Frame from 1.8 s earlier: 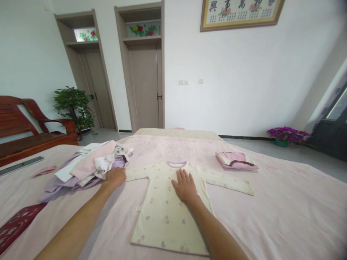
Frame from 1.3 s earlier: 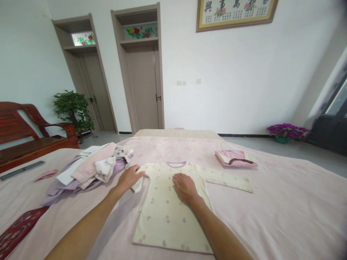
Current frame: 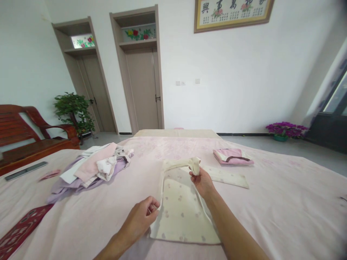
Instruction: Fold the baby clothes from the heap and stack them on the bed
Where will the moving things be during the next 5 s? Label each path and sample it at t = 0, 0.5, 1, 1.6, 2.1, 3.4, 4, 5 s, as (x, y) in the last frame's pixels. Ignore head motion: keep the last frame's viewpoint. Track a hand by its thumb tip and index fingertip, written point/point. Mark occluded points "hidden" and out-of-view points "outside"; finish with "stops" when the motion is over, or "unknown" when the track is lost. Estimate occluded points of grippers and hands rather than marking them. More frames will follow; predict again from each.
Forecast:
left hand: (156, 212)/(158, 210) (163, 184)/(166, 176) (166, 174)/(169, 172) (166, 171)/(167, 165) (164, 177)/(164, 169) (147, 240)/(150, 229) (148, 238)/(150, 232) (150, 238)/(152, 240)
right hand: (194, 167)/(193, 165) (203, 167)/(199, 170) (191, 174)/(201, 165) (175, 186)/(172, 191) (197, 173)/(197, 171) (168, 227)/(160, 227) (166, 229)/(160, 230) (174, 237)/(166, 239)

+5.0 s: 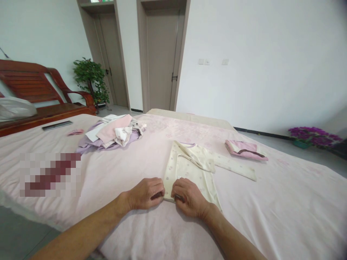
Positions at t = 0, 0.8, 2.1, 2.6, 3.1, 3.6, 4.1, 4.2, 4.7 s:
left hand: (161, 196)/(162, 198) (181, 167)/(180, 155) (173, 148)/(176, 144) (173, 147)/(177, 143) (174, 143)/(174, 143) (174, 146)/(174, 142) stops
right hand: (181, 201)/(174, 200) (183, 204)/(178, 203) (210, 160)/(211, 161) (192, 165)/(187, 165) (174, 179)/(169, 179) (172, 180)/(169, 183) (171, 183)/(169, 185) (171, 184)/(170, 184) (174, 186)/(170, 187)

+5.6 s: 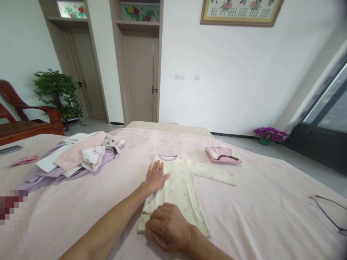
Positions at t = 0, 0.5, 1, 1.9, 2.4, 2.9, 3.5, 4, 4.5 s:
cream patterned baby shirt with purple collar: (173, 191) (174, 193) (176, 192) (173, 190) (176, 194) (176, 195) (168, 193) stops
left hand: (169, 174)/(163, 163) (171, 194)/(165, 178) (183, 212)/(183, 191) (205, 259)/(212, 227) (193, 173)/(191, 167) (174, 157)/(173, 155) (164, 144)/(162, 143) (161, 146)/(160, 144) (167, 165)/(173, 161)
right hand: (152, 231)/(154, 232) (184, 208)/(183, 190) (202, 195)/(201, 193) (229, 177)/(230, 170) (212, 165)/(210, 164) (204, 193)/(202, 183) (188, 202)/(184, 188) (181, 203)/(178, 186) (191, 169)/(186, 162)

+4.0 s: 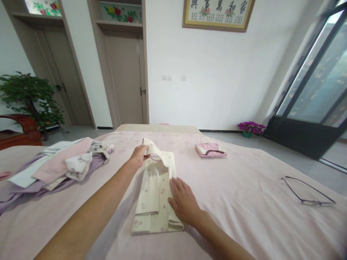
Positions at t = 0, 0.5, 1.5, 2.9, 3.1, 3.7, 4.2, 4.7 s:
left hand: (150, 147)/(150, 145) (157, 165)/(163, 160) (145, 171)/(145, 166) (176, 228)/(176, 220) (174, 228)/(176, 221) (177, 226)/(175, 225) (180, 215)/(180, 206) (178, 225)/(180, 210)
right hand: (172, 199)/(169, 183) (181, 166)/(176, 160) unknown

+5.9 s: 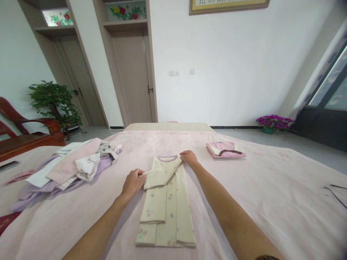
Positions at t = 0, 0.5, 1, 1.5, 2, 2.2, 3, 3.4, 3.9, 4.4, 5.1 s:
left hand: (144, 176)/(144, 175) (174, 209)/(177, 213) (180, 213)/(182, 216) (164, 182)/(168, 181) (167, 175)/(166, 176) (165, 173)/(165, 175) (167, 200)/(164, 198) (166, 204)/(166, 198) (172, 216)/(174, 211) (167, 183)/(165, 181) (165, 174)/(165, 174)

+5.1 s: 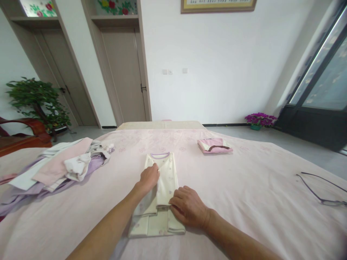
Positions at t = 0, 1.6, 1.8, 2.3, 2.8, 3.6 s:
cream patterned baby shirt with purple collar: (159, 191) (156, 193) (155, 193) (155, 194) (155, 180) (156, 176)
left hand: (157, 170)/(158, 170) (141, 226)/(152, 219) (128, 217)/(137, 210) (132, 215)/(140, 211) (134, 193)/(136, 199) (136, 187)/(144, 183)
right hand: (174, 207)/(175, 209) (178, 202)/(170, 198) (182, 209)/(174, 208) (179, 210)/(168, 206) unknown

